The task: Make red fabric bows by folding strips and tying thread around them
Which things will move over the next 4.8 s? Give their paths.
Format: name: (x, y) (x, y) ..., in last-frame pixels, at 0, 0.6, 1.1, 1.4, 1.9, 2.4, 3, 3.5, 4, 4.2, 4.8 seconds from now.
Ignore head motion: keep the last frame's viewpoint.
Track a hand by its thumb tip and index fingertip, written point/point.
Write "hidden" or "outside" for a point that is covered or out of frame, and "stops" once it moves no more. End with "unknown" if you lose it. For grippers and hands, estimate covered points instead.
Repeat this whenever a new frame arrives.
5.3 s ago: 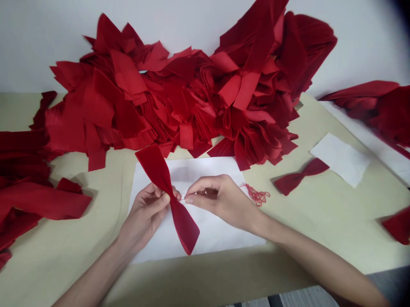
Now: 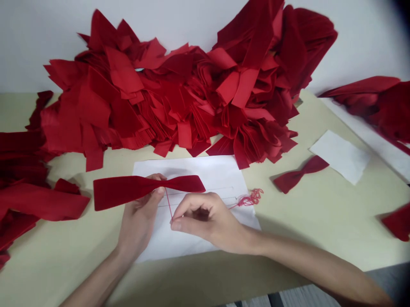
red fabric bow: (160, 184) (176, 195) (177, 196) (178, 196) (176, 195) (180, 198) (180, 200) (180, 203) (177, 219) (166, 204) (170, 199)
red thread: (248, 199) (257, 193) (252, 197) (252, 197) (253, 196) (253, 196) (254, 195) (256, 194) (255, 196) (251, 198) (256, 197)
left hand: (163, 186)/(161, 181) (176, 193)/(179, 195) (177, 194)/(180, 197) (179, 195)/(182, 200) (182, 196)/(184, 201) (184, 199)/(187, 195) (188, 208)/(187, 199) (186, 207)/(183, 203) (185, 221)/(172, 218) (170, 203)/(159, 205) (175, 200)/(170, 194)
right hand: (168, 229)/(176, 228) (191, 176)/(196, 182) (180, 203)/(176, 184) (184, 199)/(188, 205) (180, 211)/(181, 213) (186, 199)/(189, 205) (190, 199)/(192, 204) (187, 203)/(187, 208) (182, 205)/(183, 204) (173, 216)/(177, 219) (184, 210)/(184, 214)

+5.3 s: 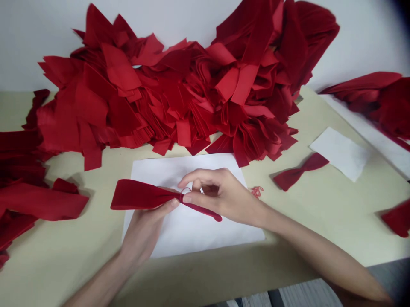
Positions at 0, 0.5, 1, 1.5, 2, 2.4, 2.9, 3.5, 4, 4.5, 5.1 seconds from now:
red fabric bow: (176, 197) (176, 200) (176, 198) (174, 201) (164, 194) (166, 187) (182, 201) (163, 189) (176, 200) (169, 205) (163, 192)
red thread: (256, 192) (255, 194) (256, 192) (256, 190) (250, 197) (251, 198) (260, 196) (246, 201) (247, 201) (247, 202) (241, 211)
left hand: (179, 196)/(178, 192) (183, 201)/(179, 195) (181, 199)/(178, 196) (176, 199)/(176, 198) (165, 189)/(164, 191) (170, 187)/(171, 187) (186, 201)/(185, 199) (167, 188)/(163, 192) (181, 203)/(178, 196) (174, 203)/(166, 205) (169, 192)/(166, 190)
right hand: (185, 196)/(180, 191) (183, 196)/(184, 201) (182, 197)/(177, 190) (187, 189)/(184, 191) (179, 200)/(176, 200) (171, 229)/(170, 237) (193, 180)/(191, 189) (175, 212)/(175, 219) (195, 196)/(190, 208) (186, 189)/(183, 199) (189, 241)/(180, 262)

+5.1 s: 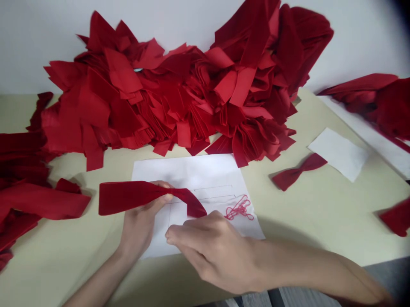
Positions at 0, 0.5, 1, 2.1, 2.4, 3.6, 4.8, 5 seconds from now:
red fabric bow: (163, 191) (176, 213) (162, 187) (169, 194) (177, 209) (170, 194) (175, 208) (177, 216)
red thread: (239, 209) (245, 201) (232, 213) (228, 213) (226, 214) (216, 221) (201, 216) (198, 215)
left hand: (169, 191)/(166, 189) (178, 212)/(171, 207) (165, 188)/(162, 184) (176, 195)/(173, 191) (182, 207)/(176, 208) (171, 192)/(174, 192) (179, 210)/(179, 212) (181, 217)/(181, 215)
right hand: (188, 238)/(180, 258) (187, 192)/(184, 203) (183, 234)/(182, 256) (195, 211)/(192, 230) (191, 184)/(187, 193) (190, 186)/(182, 194) (202, 200)/(186, 211) (200, 207)/(192, 227)

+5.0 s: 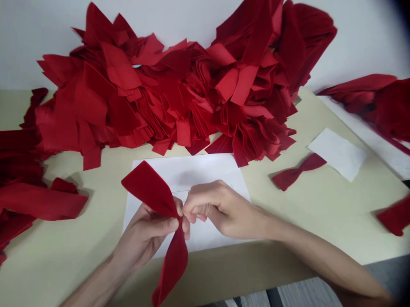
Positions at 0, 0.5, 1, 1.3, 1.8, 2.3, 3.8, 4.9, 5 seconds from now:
red fabric bow: (177, 217) (159, 214) (167, 203) (171, 203) (176, 202) (179, 211) (194, 192) (195, 191) (194, 186)
red thread: (200, 217) (230, 196) (258, 160) stops
left hand: (182, 219)/(182, 216) (159, 214)/(157, 212) (169, 201)/(170, 200) (173, 200)/(174, 200) (178, 200)/(179, 201) (182, 211)/(181, 207) (170, 191)/(169, 193) (167, 192)/(170, 190) (163, 190)/(166, 185)
right hand: (201, 208)/(193, 229) (224, 171)/(215, 176) unknown

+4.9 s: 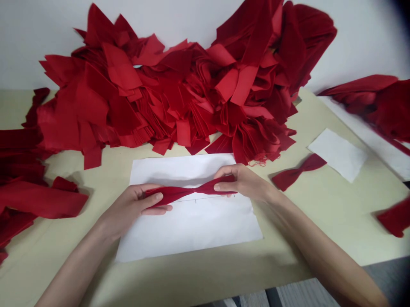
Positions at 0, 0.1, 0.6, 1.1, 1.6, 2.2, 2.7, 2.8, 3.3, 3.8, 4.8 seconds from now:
red fabric bow: (194, 190) (193, 186) (194, 185) (193, 183) (193, 188) (193, 179) (193, 182) (194, 184) stops
left hand: (166, 192)/(170, 189) (162, 189)/(165, 184) (156, 184)/(161, 175) (162, 184)/(158, 182) (164, 190)/(159, 183) (156, 186)/(156, 184) (160, 195)/(155, 203) (159, 192)/(157, 194) (170, 198)/(177, 195) (172, 198)/(176, 186) (162, 191)/(168, 192)
right hand: (214, 187)/(215, 184) (217, 184)/(215, 180) (227, 188)/(213, 182) (220, 180)/(221, 176) (221, 182)/(222, 176) (228, 178)/(229, 174) (233, 178)/(229, 178) (222, 175)/(215, 176) (211, 186)/(204, 190) (309, 175)/(296, 171) unknown

